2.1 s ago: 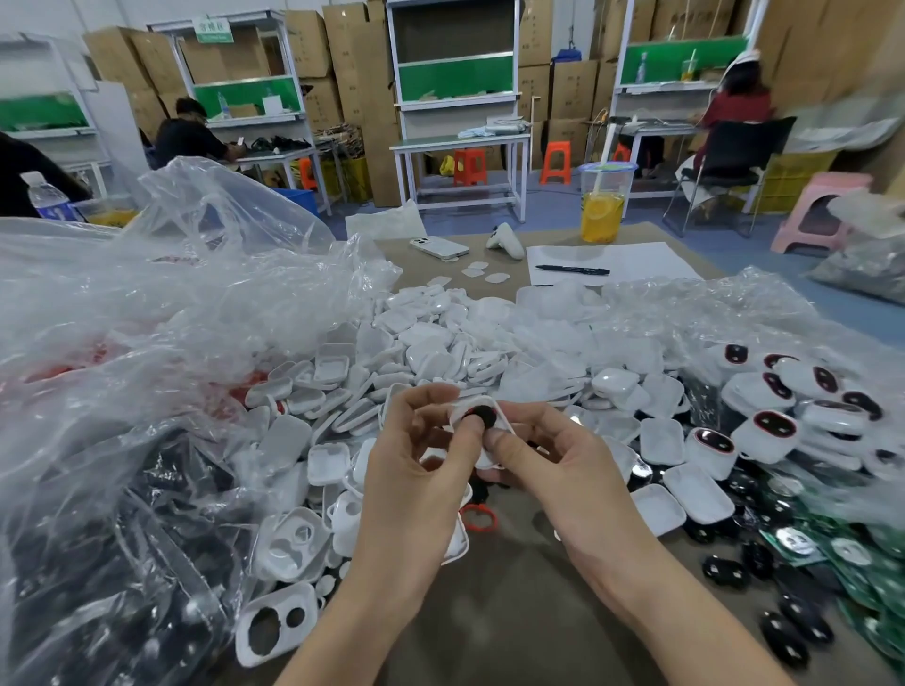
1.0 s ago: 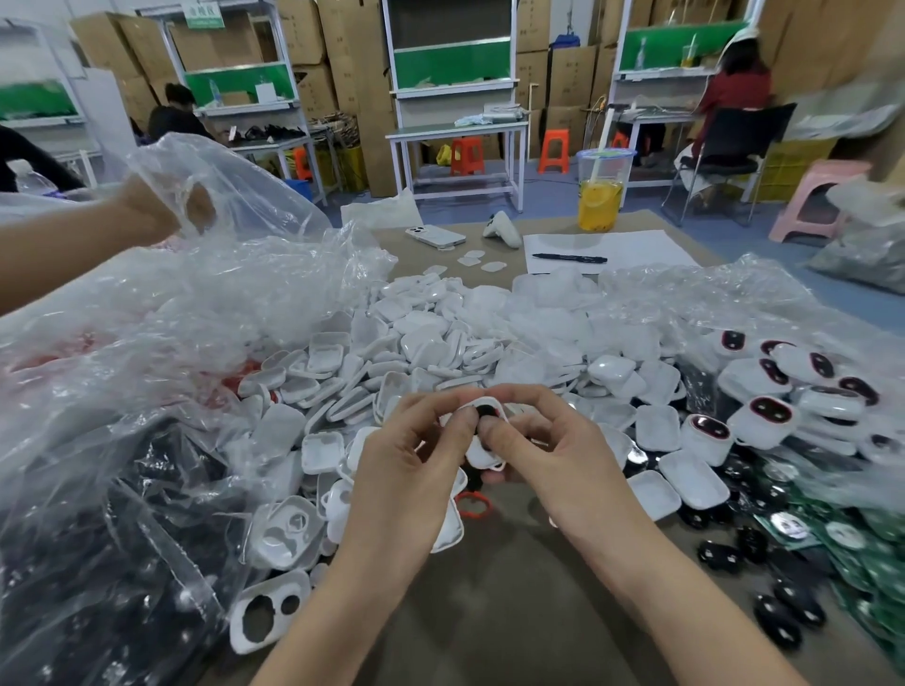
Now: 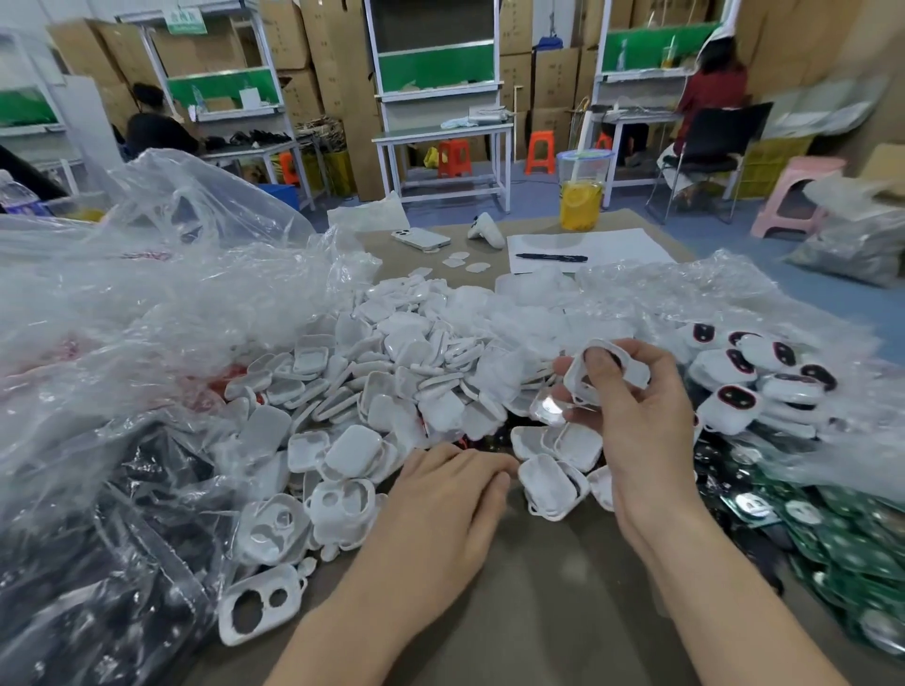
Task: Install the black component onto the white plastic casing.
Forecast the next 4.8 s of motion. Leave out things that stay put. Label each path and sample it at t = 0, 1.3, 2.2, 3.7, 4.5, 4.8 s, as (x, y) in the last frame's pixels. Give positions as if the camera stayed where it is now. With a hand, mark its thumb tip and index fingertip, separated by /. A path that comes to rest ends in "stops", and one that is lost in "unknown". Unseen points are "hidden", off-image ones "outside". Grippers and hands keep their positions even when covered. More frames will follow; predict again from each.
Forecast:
white plastic casing: (605, 373) (526, 413) (528, 596) (537, 644) (539, 620) (534, 621)
black oval component: (602, 359) (528, 395) hidden hidden (550, 619) (547, 612)
small white button insert: hidden hidden (414, 520) (516, 618) hidden hidden
left hand: (507, 476)/(519, 469) (447, 473)/(451, 458) (401, 526)/(420, 508) (516, 634)/(519, 607) (529, 623)/(524, 611) (530, 604)/(519, 600)
right hand: (593, 346)/(605, 346) (515, 390)/(529, 391) (546, 560)/(576, 593) (529, 601)/(527, 630) (525, 640)/(524, 578) (527, 641)/(547, 636)

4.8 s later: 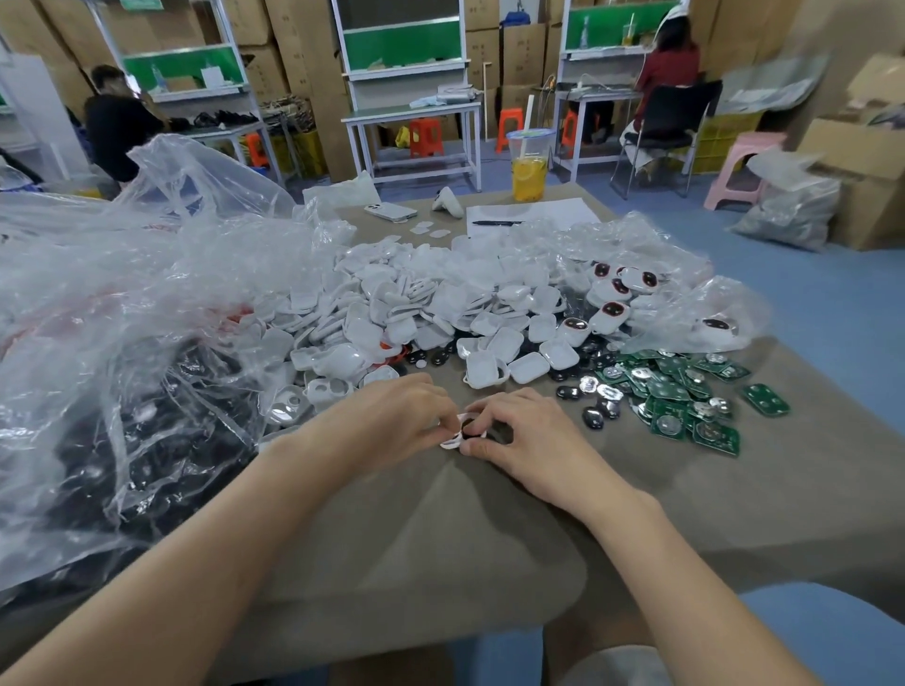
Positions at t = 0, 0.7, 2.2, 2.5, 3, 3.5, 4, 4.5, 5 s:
left hand: (460, 424)/(455, 428) (440, 446)/(450, 440) (444, 444)/(447, 433) (448, 447)/(449, 436) (453, 445)/(460, 435) (397, 403)/(413, 391) (399, 407)/(401, 383) (394, 406)/(392, 412) (400, 400)/(394, 403)
right hand: (458, 444)/(470, 439) (458, 442)/(468, 441) (459, 442)/(466, 441) (457, 445)/(465, 443) (454, 444)/(461, 440) (456, 438)/(457, 410) (547, 398)/(552, 377) (538, 398)/(527, 384) (554, 389)/(545, 374)

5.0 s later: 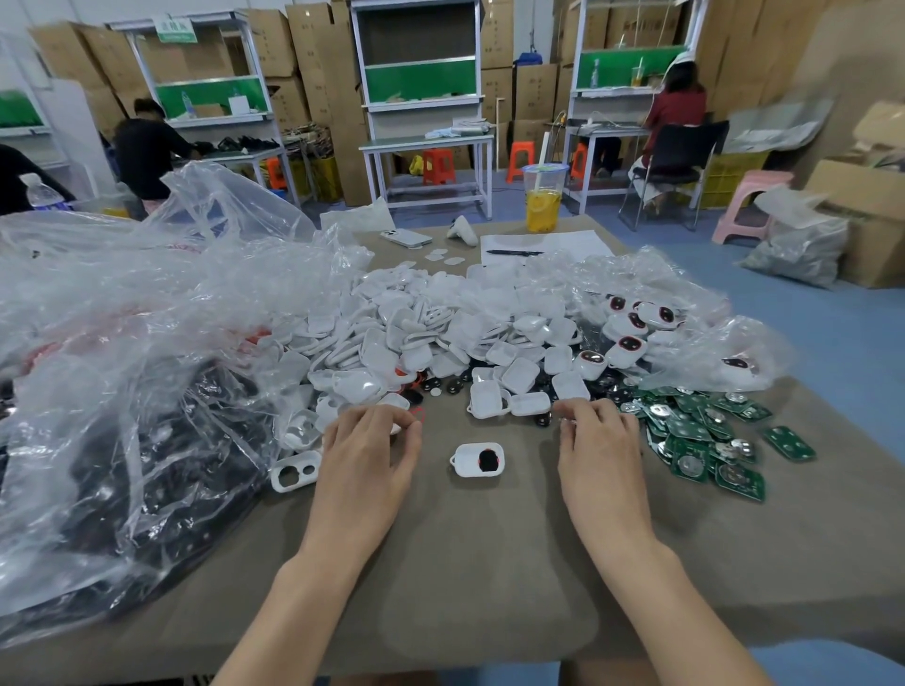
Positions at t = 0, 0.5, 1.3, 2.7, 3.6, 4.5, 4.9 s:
white plastic back cover: (570, 386) (570, 386) (587, 390) (580, 394) (552, 416) stops
left hand: (415, 429)/(409, 432) (381, 406)/(399, 403) (402, 435)/(419, 431) (396, 435)/(415, 435) stops
right hand: (572, 424)/(562, 408) (587, 443)/(564, 410) (551, 426)/(556, 394) (585, 400)/(589, 373) (551, 426)/(548, 404) (521, 328)/(528, 293) (538, 317)/(535, 290)

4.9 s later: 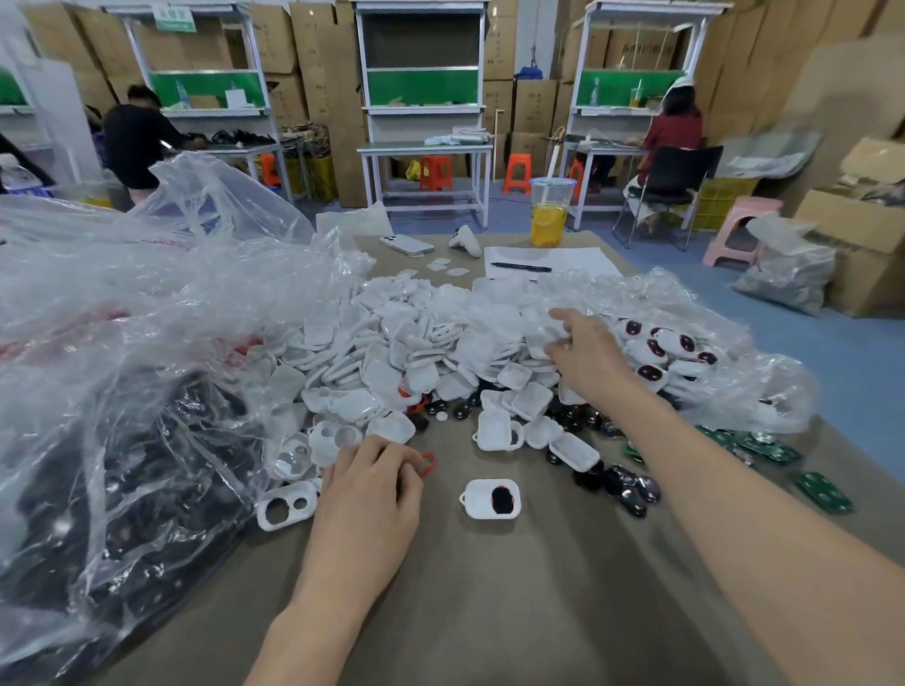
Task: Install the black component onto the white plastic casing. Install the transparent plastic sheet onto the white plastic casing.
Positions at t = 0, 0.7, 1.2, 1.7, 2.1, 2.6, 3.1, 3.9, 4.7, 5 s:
transparent plastic sheet: hidden hidden (502, 375) (466, 440) (466, 436) (471, 442) (474, 440) (481, 447) (492, 442) (476, 450)
left hand: (404, 467)/(421, 470) (404, 466)/(423, 469) (416, 452)/(424, 437) (455, 435)/(460, 419) (449, 430)/(454, 406) (441, 435)/(453, 403) (453, 439)/(455, 412) (462, 443)/(469, 427) (466, 440)/(475, 440) (463, 441)/(468, 443)
right hand: (554, 341)/(550, 310) (475, 362)/(476, 357) (520, 378)/(512, 364) (481, 438)/(472, 416) (495, 421)/(475, 404) (488, 429)/(476, 410) (499, 417)/(480, 405) (497, 427)/(489, 408) (489, 430)/(502, 412) (482, 441)/(478, 415)

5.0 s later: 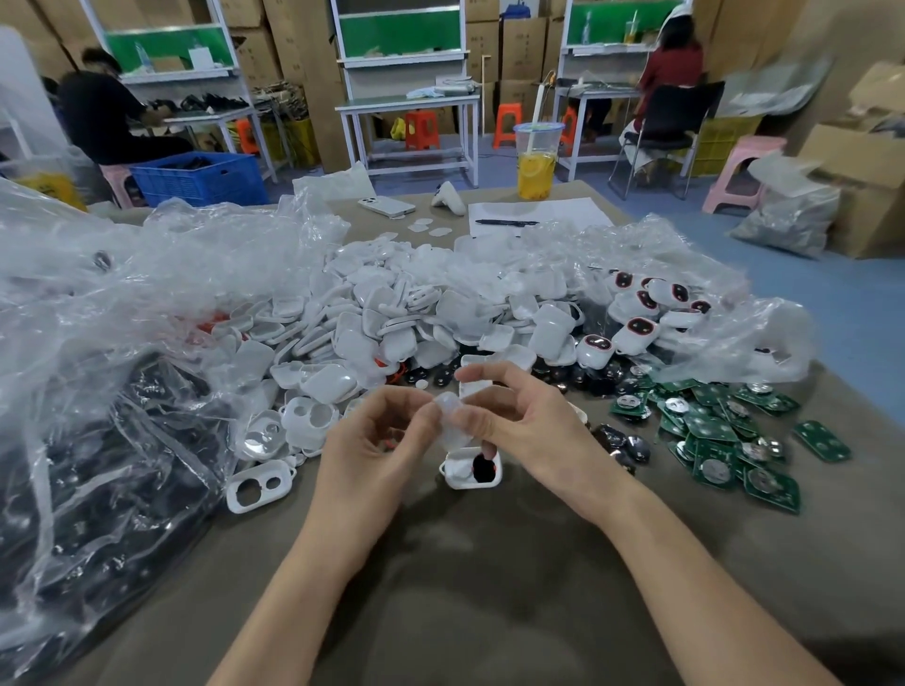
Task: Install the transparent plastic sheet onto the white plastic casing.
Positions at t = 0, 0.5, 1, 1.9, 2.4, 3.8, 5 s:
transparent plastic sheet: (451, 420) (449, 418) (459, 438) (479, 465) (478, 469) (475, 457) (474, 458)
left hand: (437, 411)/(442, 413) (435, 414)/(437, 397) (437, 426)/(448, 414) (464, 451)/(481, 453) (474, 450)/(491, 458) (465, 438)/(458, 449) (387, 382)/(390, 372)
right hand: (455, 410)/(453, 382) (465, 409)/(454, 398) (519, 439)/(500, 417) (491, 488)/(479, 425) (488, 490)/(484, 475) (488, 488)/(490, 474) (482, 483)/(483, 464)

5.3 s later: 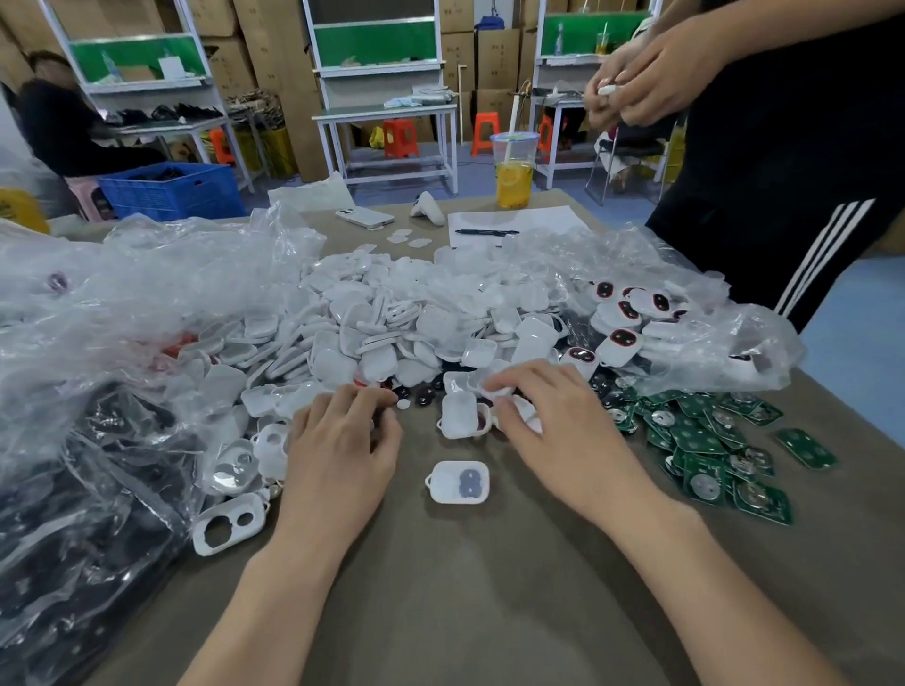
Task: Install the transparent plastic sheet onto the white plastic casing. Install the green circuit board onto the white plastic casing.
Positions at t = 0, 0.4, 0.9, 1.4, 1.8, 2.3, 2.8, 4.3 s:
green circuit board: hidden hidden hidden hidden hidden hidden (518, 328) (452, 358)
left hand: (383, 421)/(389, 408) (379, 425)/(387, 414) (373, 418)/(386, 411) (369, 420)/(388, 408) (366, 414)/(386, 405) (362, 420)/(382, 413) (425, 378)/(432, 365) (447, 376)/(440, 351)
right hand: (501, 399)/(487, 389) (500, 400)/(490, 395) (503, 406)/(489, 397) (503, 391)/(495, 389) (579, 410)/(571, 395) (591, 421)/(590, 387) (527, 326)/(510, 315) (479, 343)/(460, 327)

